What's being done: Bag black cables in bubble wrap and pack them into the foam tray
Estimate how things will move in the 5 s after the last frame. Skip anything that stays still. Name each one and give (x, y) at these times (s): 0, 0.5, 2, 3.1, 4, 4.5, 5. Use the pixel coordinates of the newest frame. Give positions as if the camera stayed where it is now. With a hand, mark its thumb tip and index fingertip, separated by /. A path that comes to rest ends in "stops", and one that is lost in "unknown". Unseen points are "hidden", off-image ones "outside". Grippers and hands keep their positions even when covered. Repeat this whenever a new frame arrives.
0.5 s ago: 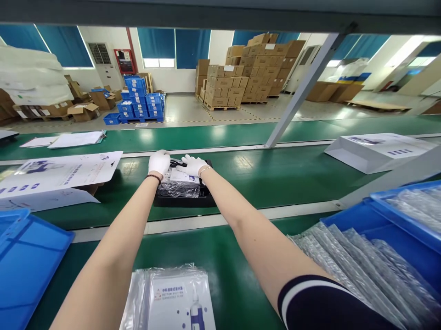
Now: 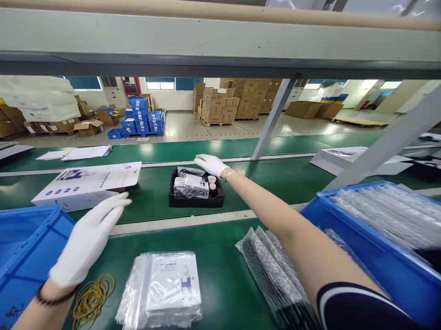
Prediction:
black cable in bubble wrap bag: (263, 272) (263, 272) (264, 277) (236, 299) (204, 298) (204, 311) (230, 312)
bagged instruction booklet: (172, 280) (182, 261) outside outside (240, 311) (238, 291) (229, 301)
left hand: (121, 209)/(131, 201) outside/(58, 314) outside/(225, 312) (239, 312)/(231, 291) (205, 319)/(217, 294) (198, 301)/(212, 290) unknown
right hand: (194, 160)/(193, 159) (191, 255)/(193, 242) (282, 275)/(288, 282) (244, 315)/(269, 326) outside outside outside/(223, 285)

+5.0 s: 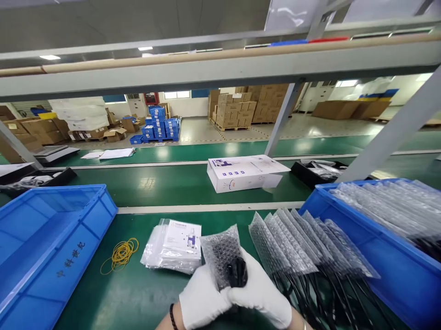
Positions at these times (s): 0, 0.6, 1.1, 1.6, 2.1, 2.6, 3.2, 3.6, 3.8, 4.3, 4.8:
black cable in bubble wrap bag: (223, 257) (240, 257) (241, 254) (240, 255) (240, 254) (240, 253) (240, 252) (242, 254) (244, 253) (250, 244) (201, 169)
bagged instruction booklet: (224, 252) (217, 261) (222, 261) (221, 264) (222, 264) (221, 263) (221, 263) (223, 260) (223, 264) (221, 253) (183, 182)
right hand: (227, 295)/(221, 245) (247, 273)/(234, 249) (249, 263)/(240, 245) (247, 263)/(238, 247) (249, 261)/(239, 247) (249, 261)/(238, 246) (249, 262)/(241, 250) (252, 263)/(242, 250) (253, 263)/(244, 249) (256, 254)/(252, 242) (204, 177)/(208, 176)

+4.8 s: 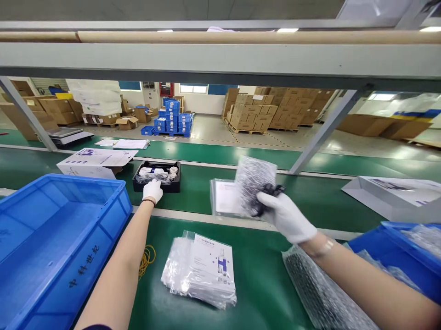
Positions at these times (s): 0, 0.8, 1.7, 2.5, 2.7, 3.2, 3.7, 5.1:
black cable in bubble wrap bag: (256, 186) (187, 171) (215, 154) (219, 166) (221, 171) (237, 175) (262, 180) (262, 180)
bagged instruction booklet: (228, 198) (179, 177) (207, 179) (229, 181) (235, 185) (272, 184) stops
black cable in bubble wrap bag: (310, 289) (310, 289) (310, 289) (310, 289) (310, 289) (310, 289) (310, 289) (258, 271)
left hand: (160, 188)/(160, 184) (176, 169)/(176, 168) (205, 176)/(200, 176) (227, 175)/(219, 177) (230, 178)/(225, 178) (231, 182)/(229, 179) unknown
right hand: (252, 194)/(251, 191) (185, 169)/(186, 170) (218, 162)/(217, 157) (227, 169)/(221, 164) (225, 174)/(223, 174) unknown

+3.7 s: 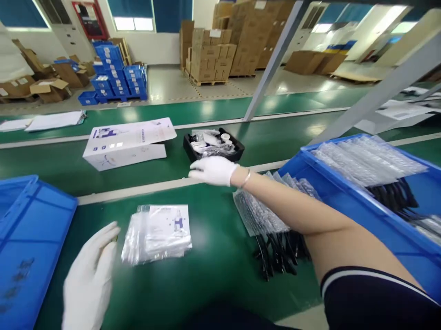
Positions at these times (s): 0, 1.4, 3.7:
black cable in bubble wrap bag: (251, 213) (208, 218) (187, 215)
bagged instruction booklet: (167, 225) hidden (212, 204)
right hand: (189, 174)/(191, 169) (240, 223)/(235, 214) (226, 293)/(220, 259)

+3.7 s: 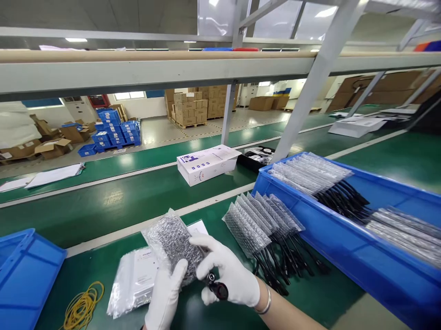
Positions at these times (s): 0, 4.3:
black cable in bubble wrap bag: (174, 245) (197, 204)
bagged instruction booklet: (197, 231) (181, 215)
left hand: (182, 256)/(176, 238) (105, 212)/(97, 216)
right hand: (201, 308)/(198, 279) (199, 210)/(195, 201)

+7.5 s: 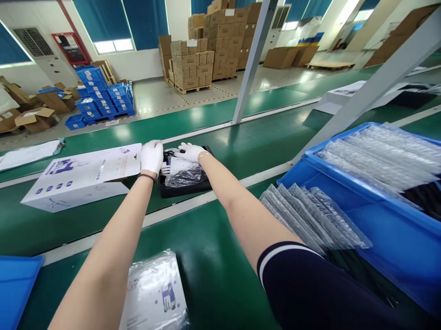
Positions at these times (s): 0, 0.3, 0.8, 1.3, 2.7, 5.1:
black cable in bubble wrap bag: (174, 153) (191, 161) (191, 161) (191, 161) (191, 161) hidden
bagged instruction booklet: (157, 291) (157, 291) (145, 291) (166, 317) (161, 313) (125, 298)
black cable in bubble wrap bag: (277, 213) (277, 213) (277, 213) (277, 213) (167, 225) hidden
left hand: (158, 144)/(162, 144) (97, 221)/(110, 206) outside outside/(165, 315) (157, 261)/(161, 237) (149, 303)/(150, 255)
right hand: (176, 155)/(179, 149) (187, 144)/(187, 135) (161, 294)/(164, 233) (189, 283)/(195, 290) (167, 267)/(187, 263) unknown

